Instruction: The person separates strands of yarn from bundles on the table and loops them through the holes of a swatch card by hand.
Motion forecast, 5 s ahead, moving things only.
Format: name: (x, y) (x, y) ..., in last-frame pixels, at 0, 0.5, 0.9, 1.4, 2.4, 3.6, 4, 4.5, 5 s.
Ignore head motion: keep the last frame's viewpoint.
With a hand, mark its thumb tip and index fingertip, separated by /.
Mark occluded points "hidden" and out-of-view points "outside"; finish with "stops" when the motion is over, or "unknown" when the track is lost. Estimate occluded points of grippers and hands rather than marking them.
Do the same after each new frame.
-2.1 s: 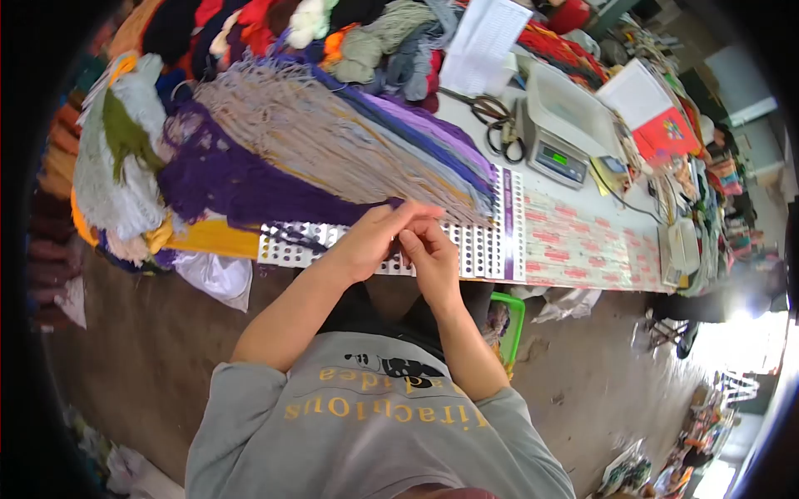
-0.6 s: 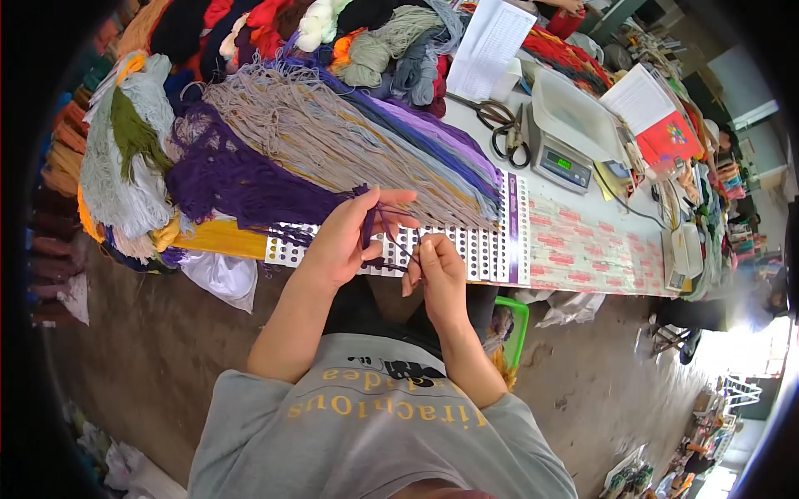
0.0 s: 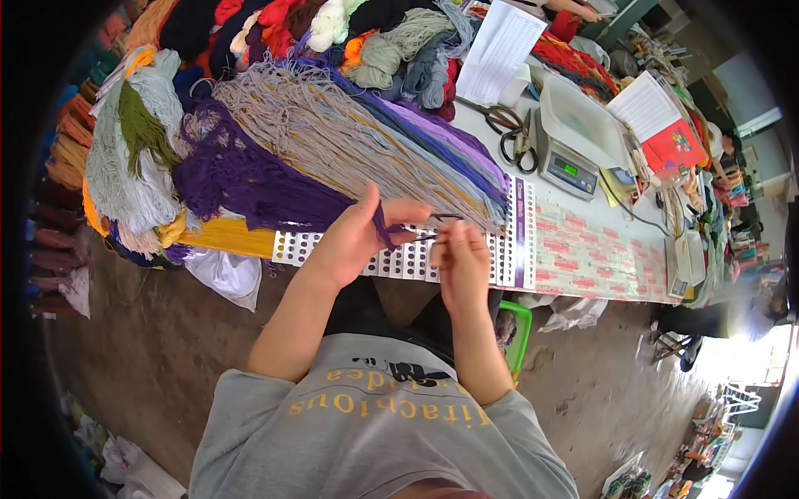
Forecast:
thin bunch of purple yarn strands: (431, 227) (422, 224) (425, 226) (424, 225) (418, 222) (492, 223) (490, 189) (545, 232) (463, 136)
thin bunch of purple yarn strands: (381, 225) (384, 224) (375, 215) (369, 220) (307, 231) (183, 187) (143, 156) (146, 137) (298, 167)
left hand: (367, 179)/(421, 208) (380, 192)/(424, 209) (374, 183)/(412, 194) (372, 174)/(411, 190) (388, 191)/(431, 205) (153, 139)/(162, 143) (99, 125)/(109, 116) (84, 123)/(106, 77) (342, 173)/(344, 195)
right hand: (456, 224)/(441, 231) (419, 232)/(413, 231) (437, 229)/(423, 240) (426, 232)/(416, 238) (413, 229)/(411, 229) (621, 216)/(612, 219) (660, 235)/(652, 238) (639, 181)/(636, 189) (626, 105)/(607, 94)

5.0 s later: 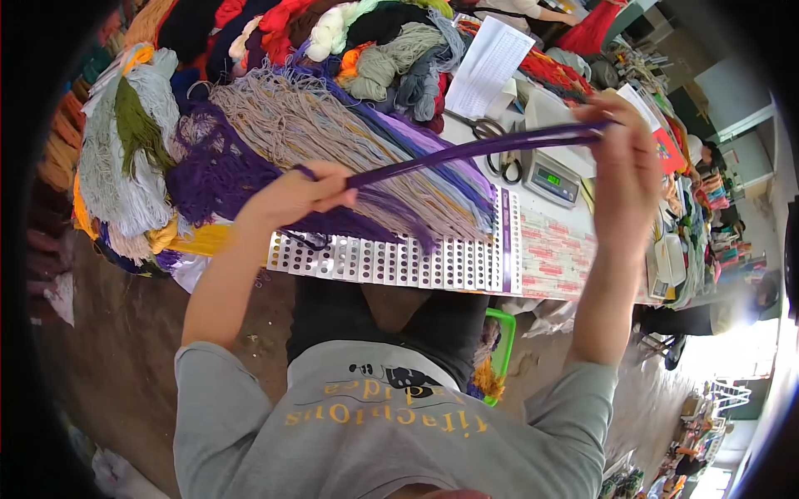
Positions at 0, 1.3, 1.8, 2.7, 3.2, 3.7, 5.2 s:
thin bunch of purple yarn strands: (468, 150) (510, 259) (508, 260) (476, 267) (332, 189) (395, 236) hidden
thin bunch of purple yarn strands: (303, 173) (303, 249) (301, 249) (319, 249) (219, 184) (355, 224) (261, 135)
left hand: (347, 180)/(347, 202) (412, 245)/(413, 252) (401, 238)/(400, 241) (421, 251)/(421, 254) (247, 158)/(258, 154) (384, 232)/(386, 227) (302, 140)/(305, 124)
right hand: (612, 125)/(597, 115) (429, 243)/(431, 243) (424, 243)/(431, 236) (432, 239)/(433, 233) (417, 245)/(421, 238) (422, 250)/(429, 239) (420, 236)/(425, 223)

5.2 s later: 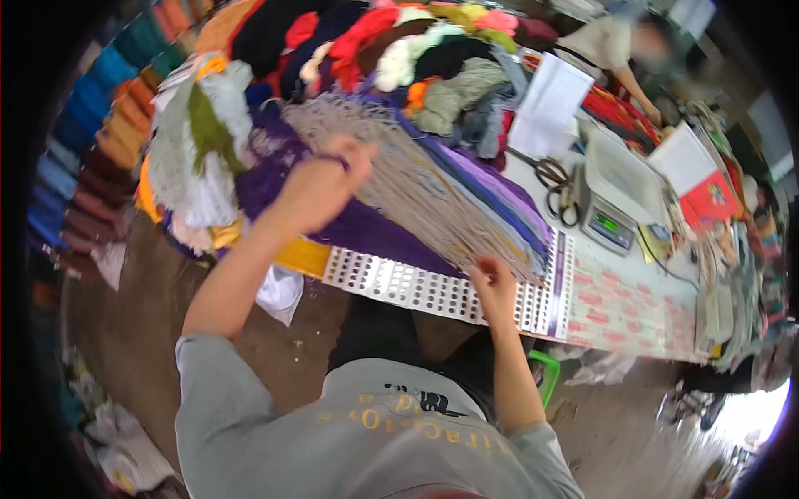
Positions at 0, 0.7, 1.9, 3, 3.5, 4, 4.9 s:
thin bunch of purple yarn strands: (327, 160) (453, 206) (434, 199) (432, 198) (428, 191) (427, 194) (419, 192)
orange yarn skein: (418, 95) (418, 95) (418, 95) (408, 95) (411, 97) (416, 99) (404, 107)
left hand: (365, 169)/(369, 154) (411, 138)/(410, 131) (381, 140)/(372, 141) (403, 79)/(400, 88) (407, 123)/(405, 124) (406, 117)/(402, 116) (422, 138)/(419, 137)
right hand: (471, 272)/(478, 260) (472, 146)/(458, 144) (430, 129)/(427, 130) (421, 122)/(416, 125) (418, 110)/(412, 111) (418, 133)/(420, 132) (415, 112)/(421, 116)

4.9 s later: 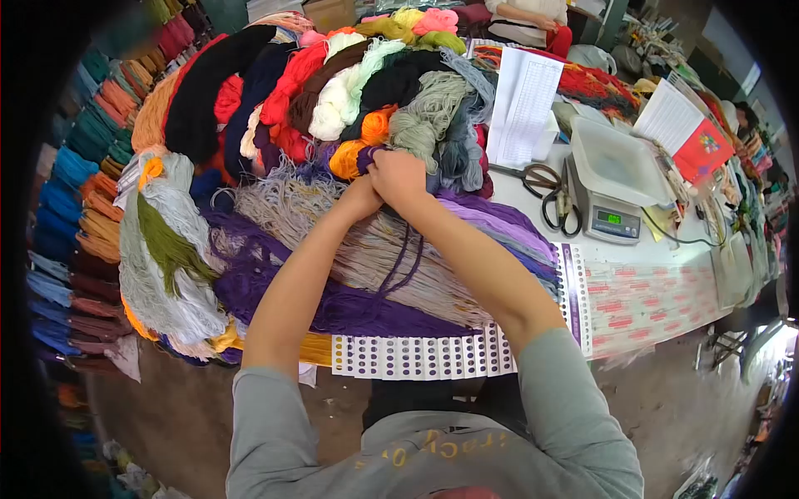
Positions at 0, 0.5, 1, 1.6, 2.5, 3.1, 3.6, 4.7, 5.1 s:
thin bunch of purple yarn strands: (403, 256) (344, 280) (478, 356) (608, 415) (541, 398) (541, 385) (536, 399) (516, 421) (551, 446)
thick dark purple yarn skein: (367, 157) (329, 234) (586, 374) (503, 366) (402, 244) (399, 206) (395, 280) (361, 331) (211, 285)
left hand: (390, 190)/(387, 186) (389, 199)/(387, 187) (453, 129)/(452, 105) (490, 434)/(517, 393) (382, 274)/(374, 233) (463, 191)/(462, 191) (470, 208)/(471, 198) (442, 327)/(440, 296) (223, 348)/(174, 342)
right hand: (373, 166)/(382, 168) (315, 317)/(307, 297) (648, 359)/(640, 306) (594, 391)/(576, 365) (580, 348)/(583, 331) (565, 337)/(567, 320) (596, 350)/(590, 334) (593, 392)/(586, 374) (534, 424)/(519, 405)

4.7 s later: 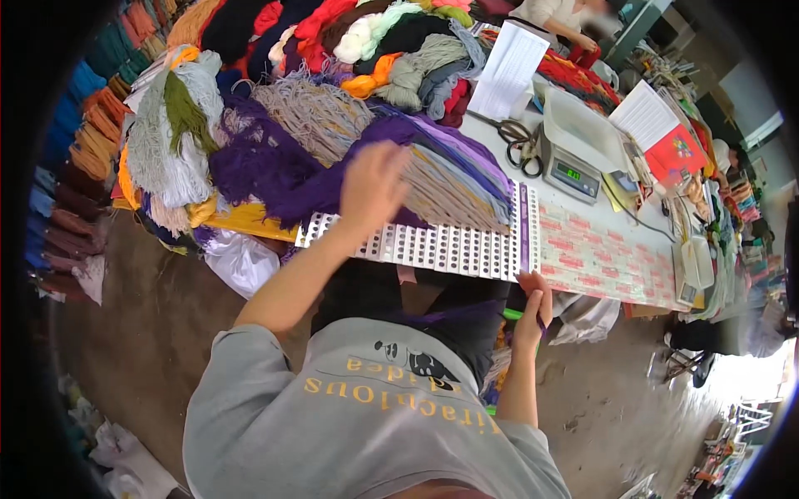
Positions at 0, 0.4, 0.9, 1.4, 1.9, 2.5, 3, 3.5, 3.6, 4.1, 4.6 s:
thin bunch of purple yarn strands: (462, 312) (496, 320) (411, 298) (397, 298) (392, 300) (389, 317) (397, 273) (402, 270) (408, 274) (401, 300) (450, 300)
thick dark purple yarn skein: (337, 175) (230, 114) (288, 265) (329, 264) (322, 281) (325, 287) (339, 282) (308, 304) (310, 306) (338, 303) (297, 296)
left hand: (404, 187)/(408, 151) (227, 144)/(195, 121) (270, 254)/(260, 215) (308, 258)/(305, 242) (314, 276)/(299, 229) (297, 272)/(294, 245) (300, 266)/(341, 262) (265, 346)/(288, 323) (257, 348)/(277, 329) (316, 293)/(319, 239) (265, 295)/(262, 307)
right hand: (539, 289)/(533, 274) (479, 285)/(465, 269) (354, 286)/(355, 242) (338, 284)/(346, 243) (335, 297)/(340, 251) (341, 292)/(347, 269) (354, 262)/(347, 242) (365, 258)/(352, 256) (391, 248)/(391, 256) (378, 254)/(370, 280) (426, 317)/(429, 321)

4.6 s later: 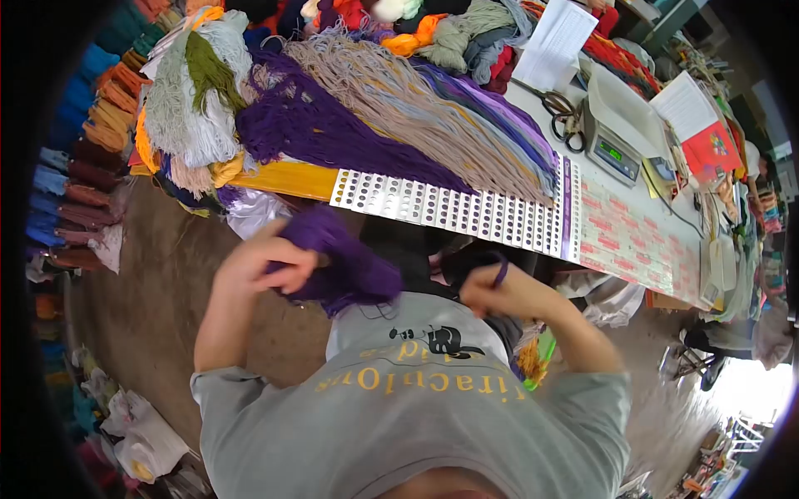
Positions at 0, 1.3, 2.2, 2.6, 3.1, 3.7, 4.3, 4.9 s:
thin bunch of purple yarn strands: (499, 271) hidden (509, 168) (507, 167) (506, 165) (510, 164) (521, 163) (526, 162)
thick dark purple yarn skein: (335, 259) hidden (422, 132) (422, 129) (422, 128) (431, 129) (437, 138) (439, 134)

